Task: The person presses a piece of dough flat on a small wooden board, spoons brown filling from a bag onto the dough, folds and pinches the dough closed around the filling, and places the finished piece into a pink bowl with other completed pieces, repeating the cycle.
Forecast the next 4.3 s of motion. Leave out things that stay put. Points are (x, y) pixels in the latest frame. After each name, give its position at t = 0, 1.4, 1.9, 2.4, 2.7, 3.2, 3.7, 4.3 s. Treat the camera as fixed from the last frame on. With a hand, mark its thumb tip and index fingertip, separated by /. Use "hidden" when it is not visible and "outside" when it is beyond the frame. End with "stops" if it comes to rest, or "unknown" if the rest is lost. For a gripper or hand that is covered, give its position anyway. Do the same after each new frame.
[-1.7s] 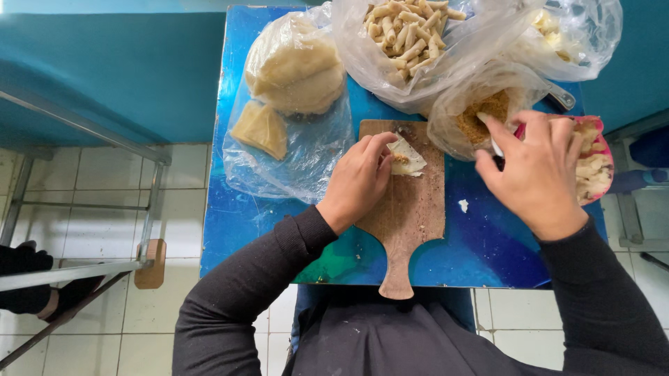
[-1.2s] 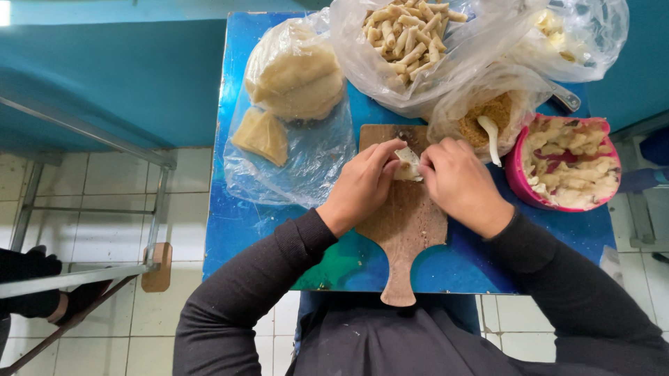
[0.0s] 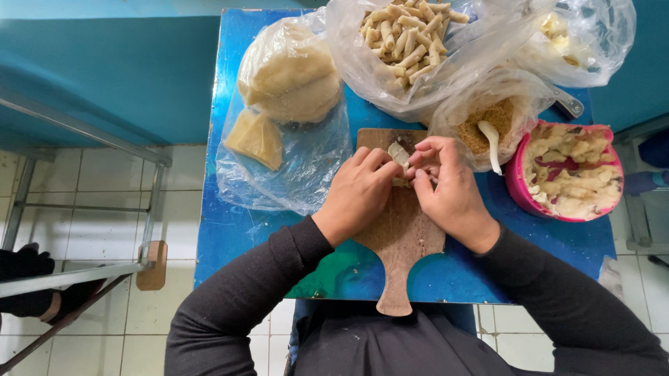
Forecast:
left hand: (388, 180)/(398, 174) (397, 190)/(394, 175) (392, 173)/(391, 169) (390, 169)/(391, 164) (391, 170)/(390, 166) (384, 167)/(390, 159) (382, 164)/(385, 159) (384, 155)/(384, 152)
right hand: (417, 171)/(422, 145) (408, 179)/(407, 173) (407, 168)/(412, 161) (407, 165)/(404, 160) (405, 171)/(403, 166) (406, 163)/(402, 159) (404, 153)/(409, 153) (404, 152)/(405, 149)

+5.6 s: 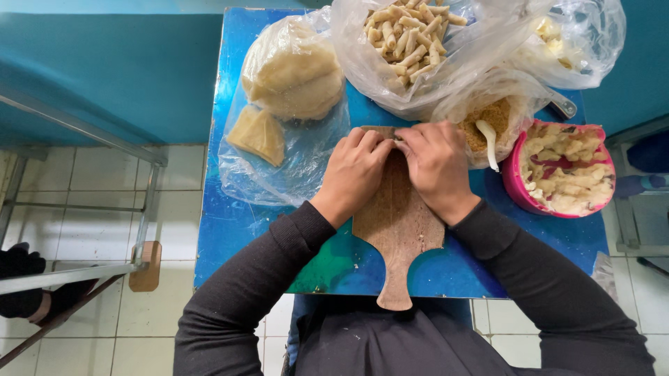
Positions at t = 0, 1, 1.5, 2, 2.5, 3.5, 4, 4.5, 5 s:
small dough wrapper with brown filling: (397, 143) (391, 151) (394, 72) hidden hidden hidden hidden hidden hidden
clear plastic wrapper bag: (295, 168) (295, 168) (295, 168) (295, 168) (299, 171) (289, 152) (287, 158) stops
thick wedge stack of dough wrappers: (258, 135) (258, 135) (258, 135) (258, 135) (258, 135) (258, 135) (250, 144) (356, 168) (375, 158)
left hand: (380, 158)/(390, 144) (377, 161)/(382, 146) (400, 76)/(399, 36) (265, 154)/(253, 128) (242, 173)/(236, 168) (265, 150)/(246, 141) (228, 129)/(238, 130) (352, 155)/(346, 154) (355, 139)/(376, 134)
right hand: (401, 146)/(398, 138) (403, 142)/(402, 129) (399, 151)/(399, 137) (393, 168)/(394, 150) (394, 170)/(395, 154) (388, 174)/(389, 158) (387, 173)/(387, 158) (393, 168)/(395, 148) (382, 179)/(387, 162)

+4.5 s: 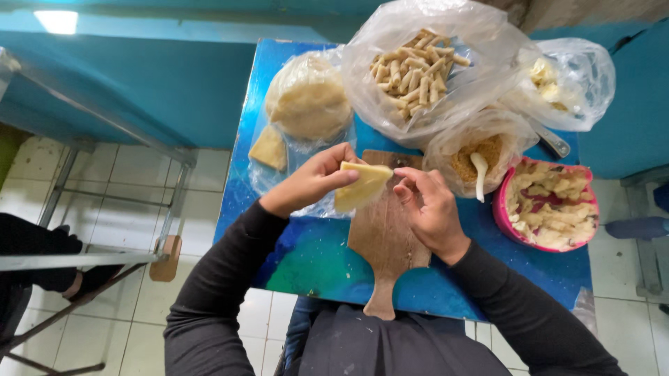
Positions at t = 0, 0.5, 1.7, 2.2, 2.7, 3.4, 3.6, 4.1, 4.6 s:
thick wedge stack of dough wrappers: (361, 185) (380, 177) (425, 166) (373, 229) stops
thin wedge stack of dough wrappers: hidden hidden (391, 169) (393, 173) (395, 173) (395, 170) (373, 153) (378, 156) (392, 170)
single thin dough wrapper: hidden hidden hidden hidden hidden (433, 156) (458, 148) (398, 170) hidden
left hand: (358, 173)/(354, 172) (365, 158)/(386, 155) (373, 172)/(384, 136) (372, 167)/(385, 137) (381, 195)/(383, 134) (378, 180)/(374, 130) (361, 168)/(347, 117) (365, 171)/(351, 118) (383, 190)/(378, 133)
right hand: (396, 188)/(399, 170) (385, 197)/(391, 182) (437, 169)/(434, 161) (383, 212)/(387, 196) (394, 191)/(398, 182) (452, 159)/(448, 155) (469, 150)/(467, 148) (390, 193)/(393, 183) (392, 188)/(392, 175)

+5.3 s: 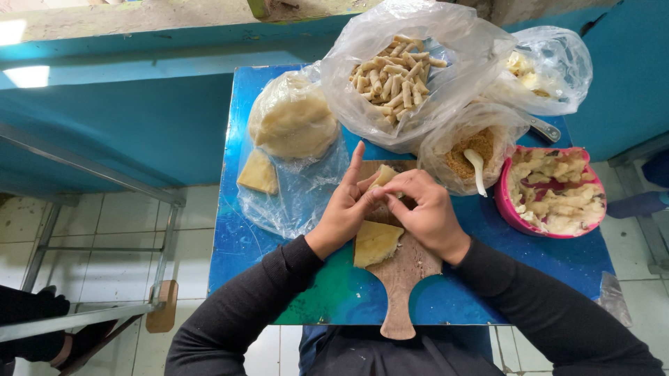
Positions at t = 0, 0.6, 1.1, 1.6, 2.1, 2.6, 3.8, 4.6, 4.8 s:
thin wedge stack of dough wrappers: (383, 179) (359, 170) (354, 165) (379, 181) (387, 183) (388, 186) (392, 204) stops
single thin dough wrapper: hidden (428, 153) (388, 183) (389, 203) (389, 203) (389, 203) (389, 203) hidden hidden
left hand: (381, 190)/(359, 143) (352, 172)/(327, 138) (348, 170)/(322, 137) (372, 183)/(354, 141) (381, 203)/(359, 145) (372, 191)/(352, 144) (390, 208)/(377, 155) (383, 246)/(365, 213) (378, 250)/(363, 219)
right hand: (389, 199)/(388, 190) (424, 168)/(429, 166) (391, 205)/(390, 198) (400, 199)/(401, 189) (395, 201)/(392, 190) (417, 179)/(411, 178) (409, 198)/(409, 193) (407, 209)/(417, 183) (459, 225)/(482, 179)

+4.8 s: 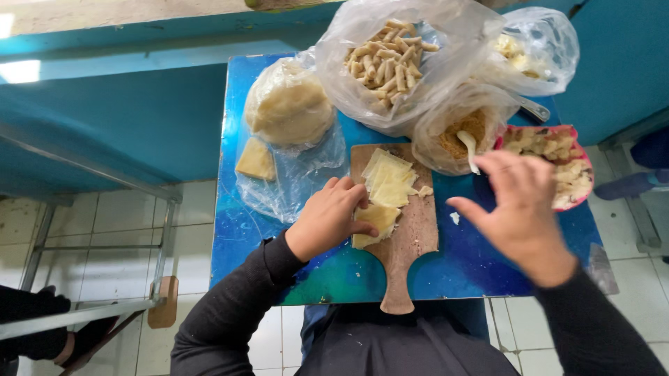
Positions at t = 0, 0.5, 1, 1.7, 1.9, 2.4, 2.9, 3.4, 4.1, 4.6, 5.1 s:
thick wedge stack of dough wrappers: (374, 223) (371, 223) (334, 191) (297, 184) stops
left hand: (376, 234)/(360, 205) (371, 233)/(362, 205) (333, 184)/(329, 174) (385, 238)/(372, 157) (384, 244)/(372, 163) (386, 254)/(379, 170) (382, 215)/(372, 173) (386, 218)/(372, 175) stops
right hand: (454, 207)/(476, 161) (485, 201)/(504, 171) (492, 203)/(508, 182) (483, 199)/(508, 175) (486, 203)/(508, 181) (495, 201)/(511, 177) (418, 216)/(389, 200) (419, 208)/(390, 192) (421, 180)/(387, 162) (428, 225)/(390, 209) (438, 201)/(403, 188)

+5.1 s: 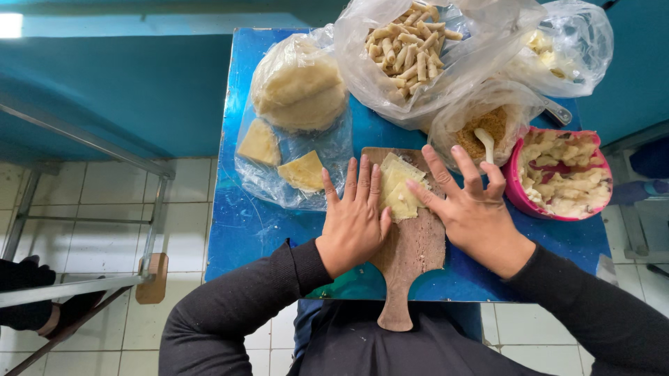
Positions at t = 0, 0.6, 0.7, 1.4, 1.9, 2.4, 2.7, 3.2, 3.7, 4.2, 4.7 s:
right hand: (444, 198)/(409, 182) (432, 187)/(407, 166) (435, 183)/(404, 163) (429, 209)/(399, 193) (432, 191)/(406, 173) (433, 179)/(404, 161) (427, 169)/(393, 153) (434, 217)/(401, 202) (433, 232)/(403, 215) (431, 205)/(426, 190) (457, 195)/(462, 180)

